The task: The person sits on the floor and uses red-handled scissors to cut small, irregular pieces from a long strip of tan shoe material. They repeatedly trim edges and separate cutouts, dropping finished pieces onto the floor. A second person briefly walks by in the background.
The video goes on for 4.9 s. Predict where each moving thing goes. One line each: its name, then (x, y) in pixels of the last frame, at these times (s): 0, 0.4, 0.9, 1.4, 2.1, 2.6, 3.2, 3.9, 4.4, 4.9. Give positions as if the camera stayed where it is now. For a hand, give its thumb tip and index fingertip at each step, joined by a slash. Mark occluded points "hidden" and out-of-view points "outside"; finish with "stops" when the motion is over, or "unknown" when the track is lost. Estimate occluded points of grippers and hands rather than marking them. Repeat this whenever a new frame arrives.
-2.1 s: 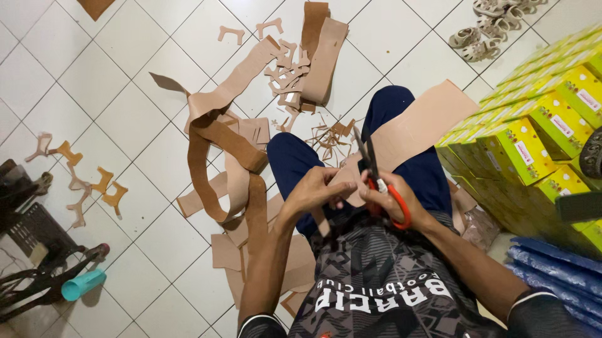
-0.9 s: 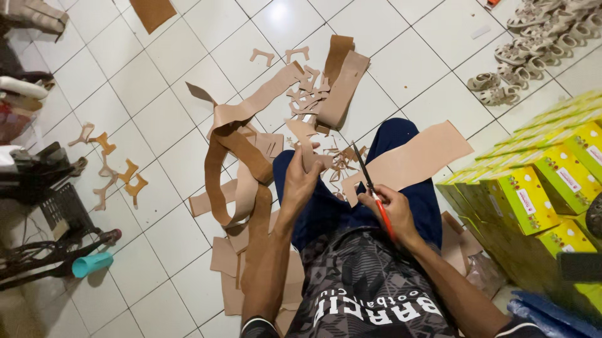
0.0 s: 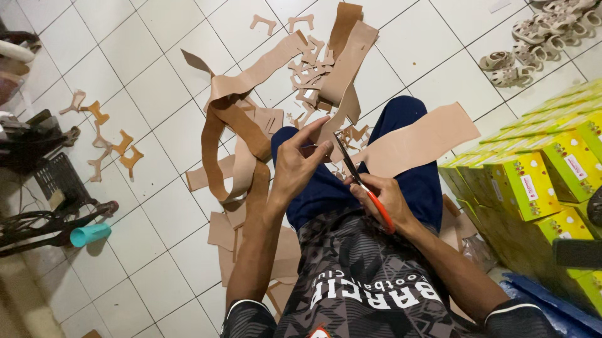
red-handled scissors: (362, 184) (362, 186) (368, 185) (368, 184) (366, 191) (367, 191) (372, 191) (377, 191) (381, 194) (390, 192)
small tan cutout piece: (337, 127) (340, 131) (353, 151) (348, 150) (343, 148) (348, 153) (355, 160) (359, 162) (363, 167) (367, 165)
left hand: (331, 144)/(328, 117) (328, 139)/(329, 122) (341, 154)/(342, 142) (338, 157)/(340, 147) (334, 157)/(329, 135) (342, 163)/(335, 141) (344, 160)/(339, 142) (337, 141)/(334, 126) (342, 147)/(334, 134) (346, 141)/(343, 122)
right hand: (350, 187)/(347, 184) (353, 189)/(357, 198) (355, 186)/(351, 194) (356, 186)/(348, 195) (355, 194)/(348, 197) (354, 191)/(349, 197) (356, 189)/(351, 192) (354, 184)/(357, 191) (356, 185)/(352, 186) (367, 184)/(350, 172)

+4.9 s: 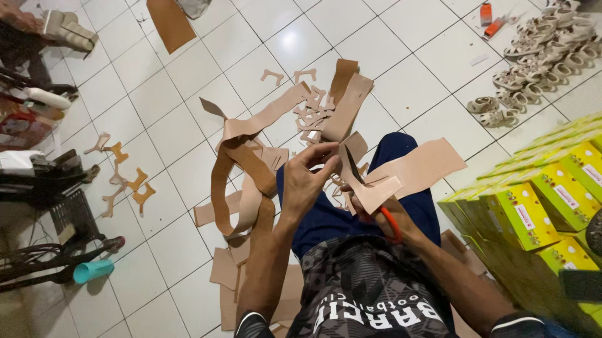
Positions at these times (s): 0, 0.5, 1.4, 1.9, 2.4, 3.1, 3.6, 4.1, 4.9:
red-handled scissors: (380, 207) (384, 211) (358, 197) (359, 199) (363, 200) (366, 201) (365, 198) (388, 178) (358, 201)
small tan cutout piece: (357, 180) (356, 185) (359, 171) (352, 175) (320, 187) (319, 186) (345, 207) (337, 195) (301, 171)
left hand: (338, 159)/(335, 144) (335, 167)/(333, 157) (335, 171)/(332, 162) (334, 170)/(332, 163) (324, 169)/(320, 165) (332, 176)/(331, 170) (342, 179)/(340, 177) (347, 187)/(347, 178) (329, 170)/(316, 149)
right hand: (359, 199)/(344, 190) (360, 198)/(344, 199) (353, 196)/(342, 206) (352, 198)/(348, 213) (354, 206)/(351, 205) (359, 209)/(352, 199) (365, 191)/(353, 208) (365, 182)/(367, 175) (348, 204)/(344, 201)

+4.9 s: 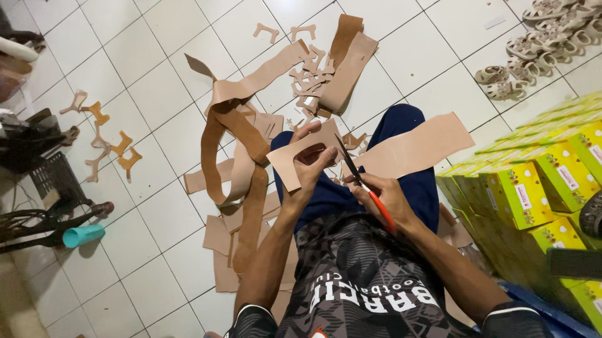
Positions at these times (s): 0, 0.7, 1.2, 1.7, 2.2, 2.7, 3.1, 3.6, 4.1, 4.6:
small tan cutout piece: (301, 150) (322, 169) (325, 170) (328, 170) (318, 161) (310, 144) (317, 137) (327, 126) (331, 131) (327, 139)
left hand: (334, 150)/(319, 125) (343, 160)/(342, 150) (347, 161)/(340, 151) (348, 166)/(342, 153) (343, 167)/(333, 144) (340, 160)/(331, 144) (342, 164)/(331, 146) (335, 159)/(329, 133) (338, 161)/(334, 143) (334, 154)/(326, 135)
right hand: (351, 188)/(346, 182) (355, 187)/(352, 191) (357, 184)/(345, 187) (357, 183)/(352, 188) (358, 185)/(356, 192) (353, 188)/(349, 189) (353, 187)/(347, 190) (354, 194)/(352, 198) (355, 189)/(350, 195) (350, 195)/(348, 202)

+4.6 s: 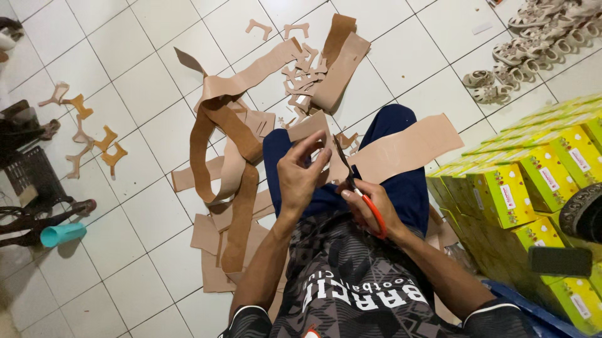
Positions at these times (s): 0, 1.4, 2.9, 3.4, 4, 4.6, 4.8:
small tan cutout piece: (325, 136) (350, 177) (311, 165) (302, 165) (313, 166) (318, 170) (317, 170)
left hand: (331, 151)/(323, 131) (338, 160)/(334, 148) (328, 153)/(320, 138) (327, 156)/(323, 142) (331, 158)/(330, 151) (335, 162)/(333, 155) (337, 161)/(334, 155)
right hand: (346, 192)/(343, 199) (344, 185)/(337, 188) (344, 182)/(343, 191) (346, 187)/(341, 180) (348, 187)/(338, 187) (349, 185)/(342, 195) (348, 185)/(342, 196)

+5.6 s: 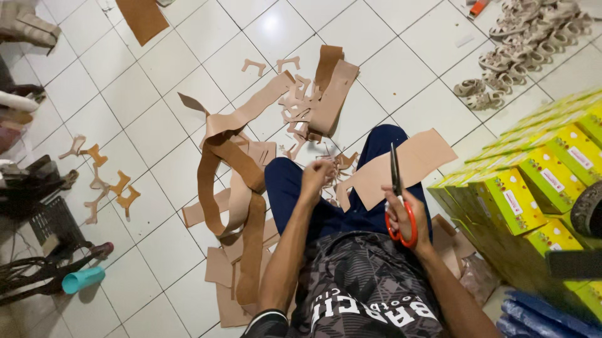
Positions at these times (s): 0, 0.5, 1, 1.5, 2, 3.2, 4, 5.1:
red-handled scissors: (398, 195) (416, 188) (415, 176) (433, 192) (376, 146) (318, 175) (340, 207) (222, 230)
wide tan material strip: (400, 167) (400, 167) (421, 179) (442, 195) (344, 168) (293, 193) (314, 203) (212, 207)
teal plastic stool: hidden hidden hidden (399, 203) (367, 180) (326, 230) (322, 214) (322, 214)
left hand: (332, 154)/(331, 157) (356, 185)/(349, 185) (378, 212)/(376, 201) (387, 218)/(386, 205) (389, 204)/(391, 194) (352, 257)/(368, 248) (312, 217)/(314, 208) (206, 229)/(229, 225)
right hand: (389, 193)/(381, 190) (405, 179)/(399, 174) (406, 174)/(437, 154) (425, 187)/(436, 176) (360, 143)/(371, 137) (303, 174)/(310, 174) (325, 207)/(333, 202) (193, 233)/(235, 203)

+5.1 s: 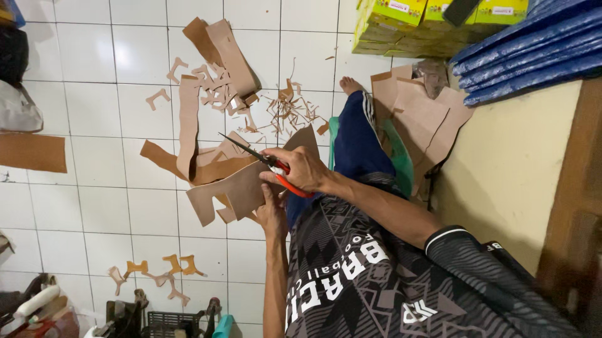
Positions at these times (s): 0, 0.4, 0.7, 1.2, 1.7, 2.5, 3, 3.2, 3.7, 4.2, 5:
red-handled scissors: (273, 166) (268, 132) (279, 92) (327, 80) (358, 74) (351, 77) (362, 96) (368, 84) (342, 89) (338, 117) (327, 126)
wide tan material strip: (252, 180) (251, 151) (256, 116) (295, 100) (327, 84) (315, 95) (325, 130) (323, 120) (299, 111) (296, 115) (290, 126)
teal plastic stool: (376, 155) (376, 155) (376, 155) (376, 155) (324, 138) (319, 176) stops
left hand: (263, 187)/(270, 178) (263, 163)/(271, 156) (269, 124)/(271, 122) (304, 109)/(304, 105) (339, 126)/(343, 134) (338, 116)/(326, 109) (336, 141)/(337, 135) (335, 133)/(334, 128) (306, 119)/(307, 113) (303, 125)/(305, 122) (298, 135)/(295, 129)
right hand: (263, 177)/(264, 152) (262, 145)/(259, 119) (272, 102)/(272, 81) (309, 84)/(310, 79) (339, 74)/(335, 64) (332, 83)/(329, 80) (348, 106)/(348, 103) (353, 94)/(351, 94) (330, 93)/(329, 90) (333, 121)/(327, 122) (324, 131)/(319, 132)

